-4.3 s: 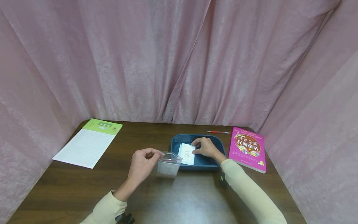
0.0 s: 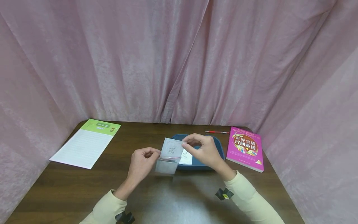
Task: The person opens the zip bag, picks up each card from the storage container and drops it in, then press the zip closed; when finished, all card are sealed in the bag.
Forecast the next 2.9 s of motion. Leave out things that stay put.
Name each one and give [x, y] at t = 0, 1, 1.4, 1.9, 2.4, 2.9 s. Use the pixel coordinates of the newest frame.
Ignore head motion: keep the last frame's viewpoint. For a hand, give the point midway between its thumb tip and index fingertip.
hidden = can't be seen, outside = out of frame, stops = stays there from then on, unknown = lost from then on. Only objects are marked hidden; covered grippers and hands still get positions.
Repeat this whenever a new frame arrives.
white card with a drawing: [171, 152] [168, 158] [167, 162] hidden hidden hidden
right hand: [181, 144] [176, 150] [176, 152] [183, 146] [189, 141] [189, 145]

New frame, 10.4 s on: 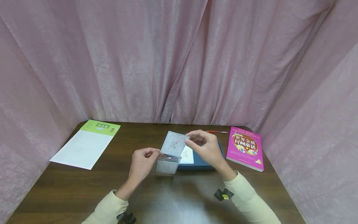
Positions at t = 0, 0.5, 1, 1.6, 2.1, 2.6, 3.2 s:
white card with a drawing: [174, 145] [173, 148] [170, 152] [168, 159] hidden hidden hidden
right hand: [185, 139] [183, 141] [179, 145] [177, 149] [176, 151] [185, 142] [189, 140]

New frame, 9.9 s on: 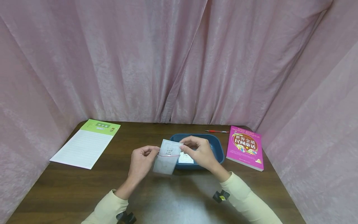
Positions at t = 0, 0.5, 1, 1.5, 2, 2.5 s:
right hand: [179, 145] [176, 148] [175, 149] [184, 141] [186, 142] [187, 144]

